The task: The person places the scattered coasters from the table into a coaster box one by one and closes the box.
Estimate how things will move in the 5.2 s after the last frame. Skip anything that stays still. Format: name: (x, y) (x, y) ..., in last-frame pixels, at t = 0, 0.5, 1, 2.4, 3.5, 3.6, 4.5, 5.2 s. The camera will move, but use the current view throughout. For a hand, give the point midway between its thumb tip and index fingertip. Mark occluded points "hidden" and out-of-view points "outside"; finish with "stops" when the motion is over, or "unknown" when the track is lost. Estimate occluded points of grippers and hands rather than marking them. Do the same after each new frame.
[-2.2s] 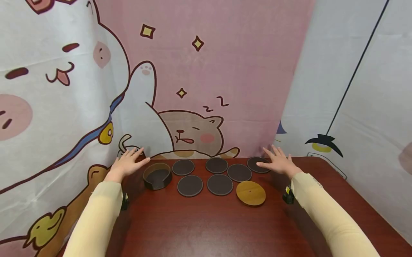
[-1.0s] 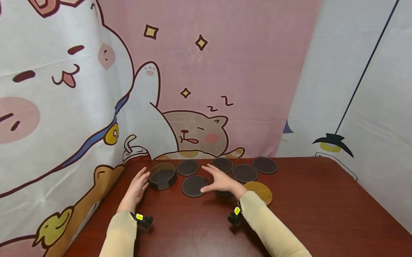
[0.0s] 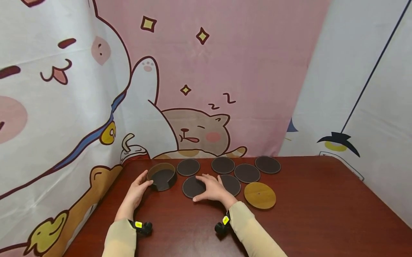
dark round coaster: (195, 187) (195, 187) (195, 188) (197, 174) (196, 165) (196, 165) (187, 165) (179, 165)
right hand: (199, 188) (199, 190) (199, 190) (201, 175) (200, 166) (200, 166) (191, 166) (182, 167)

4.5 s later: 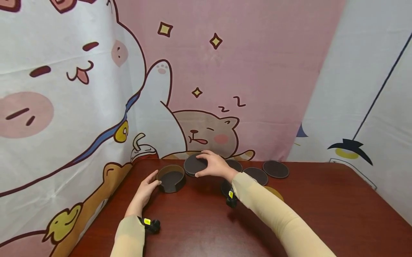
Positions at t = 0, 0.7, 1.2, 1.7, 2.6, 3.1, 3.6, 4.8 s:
dark round coaster: (196, 165) (188, 165) (184, 167) (178, 168) (171, 173) (170, 177) (170, 179) (172, 182)
right hand: (200, 166) (191, 167) (187, 168) (181, 171) (175, 175) (173, 176) (175, 174) (200, 169)

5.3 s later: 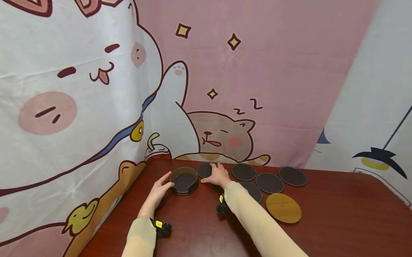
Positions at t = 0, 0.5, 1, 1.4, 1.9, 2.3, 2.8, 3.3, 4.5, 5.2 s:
dark round coaster: (208, 170) (208, 170) (210, 170) (213, 167) (214, 165) (209, 163) (200, 166) (191, 169) (183, 182) (185, 182)
right hand: (210, 172) (211, 173) (213, 171) (215, 168) (217, 167) (212, 166) (203, 168) (194, 171) (188, 182) (227, 183)

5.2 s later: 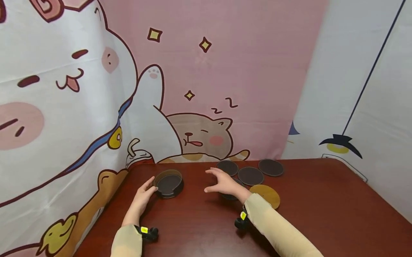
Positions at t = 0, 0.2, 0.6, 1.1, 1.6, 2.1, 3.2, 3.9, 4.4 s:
dark round coaster: (230, 190) (230, 190) (230, 190) (230, 190) (230, 190) (230, 190) (228, 181) (231, 178) (225, 175)
right hand: (209, 181) (224, 180) (233, 186) (232, 191) (232, 194) (231, 194) (229, 183) (233, 181) (227, 178)

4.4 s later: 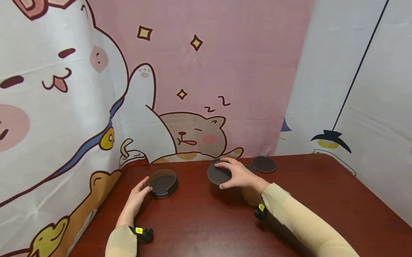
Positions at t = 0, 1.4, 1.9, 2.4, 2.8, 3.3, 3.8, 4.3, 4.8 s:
dark round coaster: (220, 173) (174, 172) (168, 178) (162, 182) stops
right hand: (222, 176) (176, 174) (170, 180) (167, 181) (178, 175) (209, 168) (221, 165) (220, 168) (219, 169)

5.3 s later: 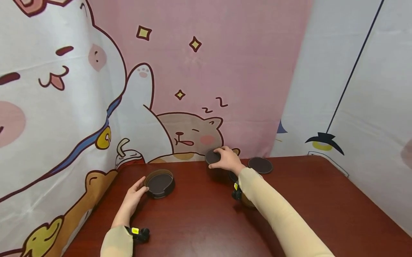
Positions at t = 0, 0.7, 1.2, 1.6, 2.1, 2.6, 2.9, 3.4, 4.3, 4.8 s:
dark round coaster: (215, 158) (206, 162) (193, 166) (180, 168) (166, 175) (159, 181) stops
right hand: (216, 160) (207, 163) (194, 168) (182, 170) (168, 176) (162, 182) (160, 182) (161, 183) (220, 174) (240, 174)

